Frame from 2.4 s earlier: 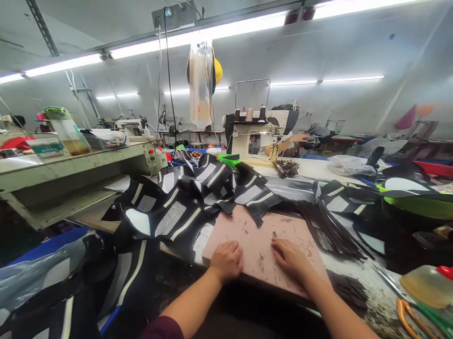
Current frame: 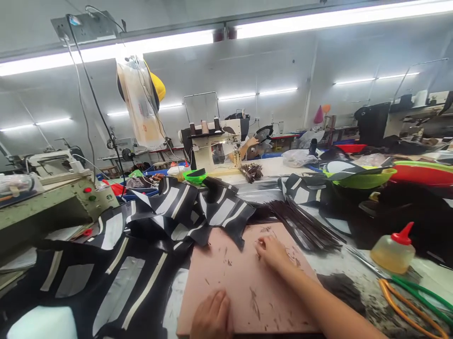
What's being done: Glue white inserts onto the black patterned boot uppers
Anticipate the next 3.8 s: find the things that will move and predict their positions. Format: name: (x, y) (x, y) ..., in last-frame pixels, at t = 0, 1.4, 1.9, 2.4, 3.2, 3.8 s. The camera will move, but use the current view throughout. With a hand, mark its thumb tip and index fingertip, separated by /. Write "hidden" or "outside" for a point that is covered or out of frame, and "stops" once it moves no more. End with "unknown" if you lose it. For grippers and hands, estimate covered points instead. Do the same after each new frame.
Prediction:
black boot upper with white patches and stripes: (226, 211) (174, 205) (184, 201) stops
right hand: (258, 245)/(257, 242) (171, 235)/(171, 233) (254, 222)/(253, 220) (254, 219)/(253, 219) (254, 196)/(252, 198) (254, 258)/(254, 256)

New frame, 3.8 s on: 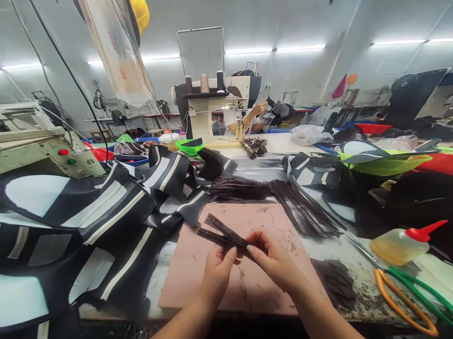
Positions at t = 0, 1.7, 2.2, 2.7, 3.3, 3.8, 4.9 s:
dark brown zipper: (219, 240) (211, 281) (197, 280) (221, 284) (245, 288) (253, 281) (257, 284)
dark brown zipper: (230, 233) (239, 272) (351, 204) hidden hidden hidden hidden
left hand: (238, 246)/(239, 246) (239, 316)/(219, 312) (191, 278)/(193, 280) unknown
right hand: (245, 248)/(245, 244) (257, 308)/(246, 303) (348, 191)/(358, 196) (222, 222)/(220, 219) (265, 282)/(256, 287) (277, 287)/(264, 279) (256, 300)/(247, 282)

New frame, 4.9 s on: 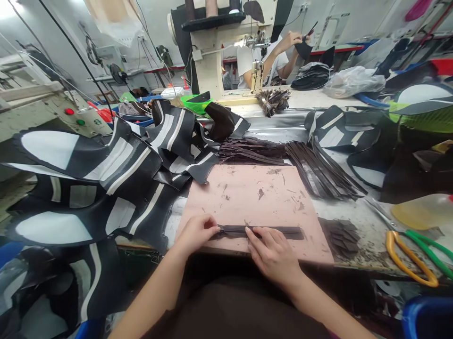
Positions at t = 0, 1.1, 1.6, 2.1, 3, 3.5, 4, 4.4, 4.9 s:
dark brown leather boot upper with buckle and white lining patches: (110, 165) (72, 153) (204, 173) (223, 190) (233, 150) (238, 169) (240, 174) (242, 184) (240, 185)
dark brown zipper: (256, 232) (255, 226) (250, 220) stops
left hand: (218, 227)/(215, 230) (68, 171)/(67, 163) (207, 193)/(203, 178) (174, 195)/(208, 186) (197, 139)/(199, 138) (235, 192)/(231, 183) (233, 198)/(228, 187) (226, 207)/(222, 205) (215, 199)/(212, 206)
right hand: (253, 243)/(247, 230) (263, 247)/(256, 234) (250, 178)/(238, 178) (256, 166)/(244, 168) (259, 117)/(257, 128) (261, 176)/(260, 180) (236, 192)/(236, 201) (234, 209)/(238, 218) (231, 209)/(237, 219)

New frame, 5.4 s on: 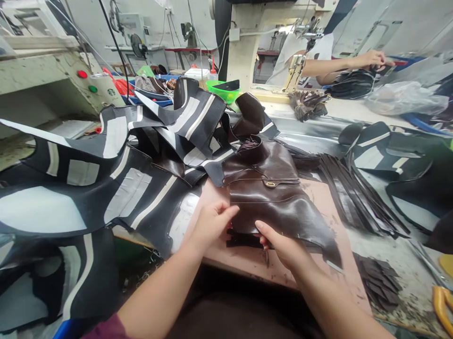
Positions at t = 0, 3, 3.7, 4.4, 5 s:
dark brown leather boot upper with buckle and white lining patches: (270, 196) (264, 198) (265, 194) (261, 190) (260, 188)
dark brown zipper: (248, 241) (263, 241) (270, 239) (285, 238) (299, 232)
left hand: (234, 204)/(226, 212) (240, 270)/(242, 244) (254, 277)/(255, 233) (276, 296)/(274, 251) (294, 296)/(289, 248)

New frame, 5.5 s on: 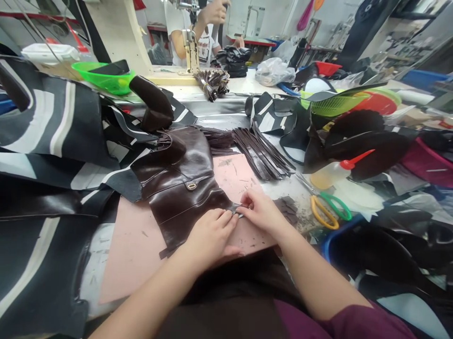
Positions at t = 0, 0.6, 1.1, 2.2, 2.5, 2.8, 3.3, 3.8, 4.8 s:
dark brown leather boot upper with buckle and white lining patches: (183, 188) (180, 182) (179, 185) (179, 182) (180, 181) (186, 186) (194, 192) stops
dark brown zipper: (237, 211) (238, 208) (236, 209) (234, 210) (233, 212) (239, 223) (246, 224) (247, 223) (245, 230)
scissors with orange and green handles: (319, 198) (314, 194) hidden (321, 209) (322, 206) stops
small dark zipper end piece: hidden hidden hidden (246, 200) (246, 200) (260, 203) hidden hidden hidden
left hand: (242, 255)/(236, 216) (237, 251)/(234, 217) (236, 249)/(234, 215) (233, 242)/(233, 216) (235, 241)/(233, 216) (249, 259)/(238, 230) (241, 239)/(245, 230) (252, 231)/(249, 235) (244, 246)/(237, 216)
right hand: (240, 209)/(243, 207) (328, 207)/(325, 190) unknown

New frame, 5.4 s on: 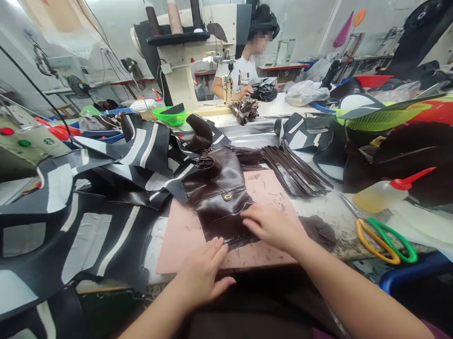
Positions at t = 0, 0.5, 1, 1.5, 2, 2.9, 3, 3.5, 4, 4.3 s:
dark brown leather boot upper with buckle and white lining patches: (221, 200) (225, 212) (235, 231) (217, 219) (240, 254) (240, 252) (243, 252) (244, 244) stops
dark brown zipper: (237, 241) (224, 230) (212, 221) (201, 212) (233, 249) (223, 254) (223, 251) (222, 254) (220, 259) (219, 260)
left hand: (226, 272)/(225, 246) (198, 231)/(197, 208) (202, 239)/(204, 224) (193, 214)/(191, 207) (213, 234)/(215, 229) (215, 240)/(208, 233) (217, 237)/(211, 232) (220, 241)/(220, 241) (211, 271)/(216, 277) (210, 273)/(209, 277)
right hand: (246, 221)/(245, 222) (260, 208)/(253, 208) unknown

